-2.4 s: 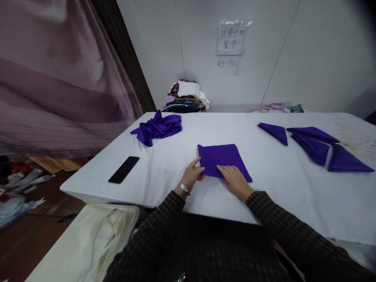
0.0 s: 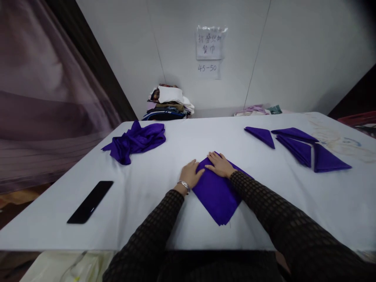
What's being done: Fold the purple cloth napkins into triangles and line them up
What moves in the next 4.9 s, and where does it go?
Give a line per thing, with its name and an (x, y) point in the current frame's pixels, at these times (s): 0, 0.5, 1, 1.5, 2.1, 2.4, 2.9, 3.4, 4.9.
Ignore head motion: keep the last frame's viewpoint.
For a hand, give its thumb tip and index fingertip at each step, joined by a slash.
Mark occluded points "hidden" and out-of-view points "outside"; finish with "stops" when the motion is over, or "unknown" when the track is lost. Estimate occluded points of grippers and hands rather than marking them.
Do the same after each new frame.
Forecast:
left hand: (203, 170)/(201, 164) (188, 185)/(190, 172) (185, 173)/(190, 169) (181, 176)/(185, 173) (190, 176)/(187, 177) (187, 173)/(186, 176) (183, 173)/(184, 170) (211, 181)/(202, 168) (207, 180)/(200, 167)

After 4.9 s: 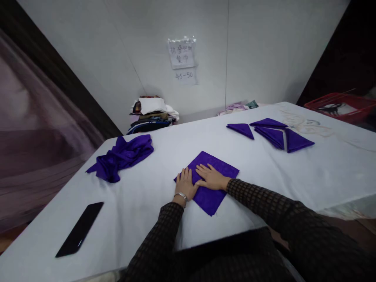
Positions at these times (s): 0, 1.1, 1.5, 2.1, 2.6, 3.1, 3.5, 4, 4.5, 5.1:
right hand: (195, 185)/(194, 171) (210, 180)/(210, 166) (217, 169)/(218, 156) (194, 165)/(194, 156) (195, 161)/(196, 152) stops

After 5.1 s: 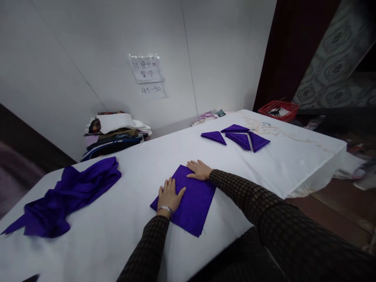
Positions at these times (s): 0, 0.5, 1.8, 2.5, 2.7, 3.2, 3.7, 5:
right hand: (186, 177)/(185, 166) (211, 178)/(208, 167) (207, 181)/(205, 169) (218, 186)/(214, 174) (215, 182)/(212, 171) (216, 191)/(211, 177) (194, 194)/(191, 177) (209, 188)/(206, 174)

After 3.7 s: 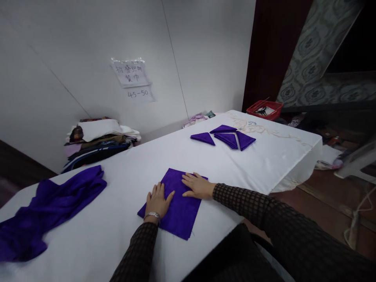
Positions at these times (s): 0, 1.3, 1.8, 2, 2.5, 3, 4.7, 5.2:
right hand: (182, 197)/(180, 181) (197, 190)/(195, 176) (199, 194)/(195, 179) (207, 186)/(205, 175) (190, 199)/(187, 184) (188, 196)/(187, 180) (168, 186)/(169, 175) (168, 186)/(169, 176)

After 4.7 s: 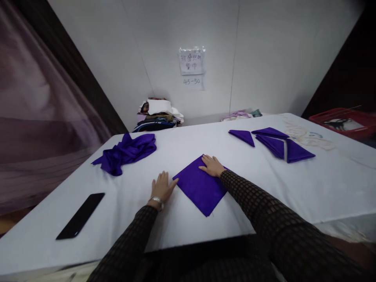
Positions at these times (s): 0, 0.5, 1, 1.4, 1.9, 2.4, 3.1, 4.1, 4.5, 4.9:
purple cloth napkin: (204, 183) (204, 183) (204, 183) (204, 183) (204, 183) (204, 183) (210, 181) (209, 176) (209, 181) (209, 181)
right hand: (199, 166)/(201, 158) (198, 167)/(200, 158) (198, 163)/(199, 155) (204, 161)/(206, 153) (235, 167)/(232, 163) (235, 176)/(234, 174) (238, 175)/(237, 171) (221, 198)/(213, 193) (220, 206)/(211, 202) (218, 220)/(209, 211)

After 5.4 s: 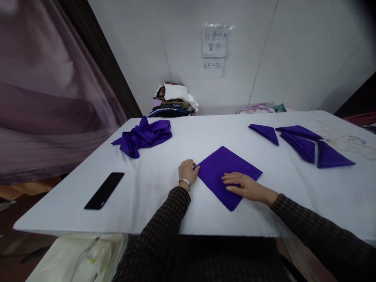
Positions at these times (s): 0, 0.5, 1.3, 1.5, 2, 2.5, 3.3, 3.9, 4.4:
left hand: (198, 166)/(196, 167) (199, 167)/(198, 168) (197, 169)/(200, 168) (204, 167)/(205, 161) (217, 174)/(203, 159) stops
right hand: (227, 189)/(220, 184) (211, 156)/(205, 155) (200, 162)/(198, 155) (201, 163)/(198, 156) (202, 161)/(198, 155) (204, 157)/(201, 150) unknown

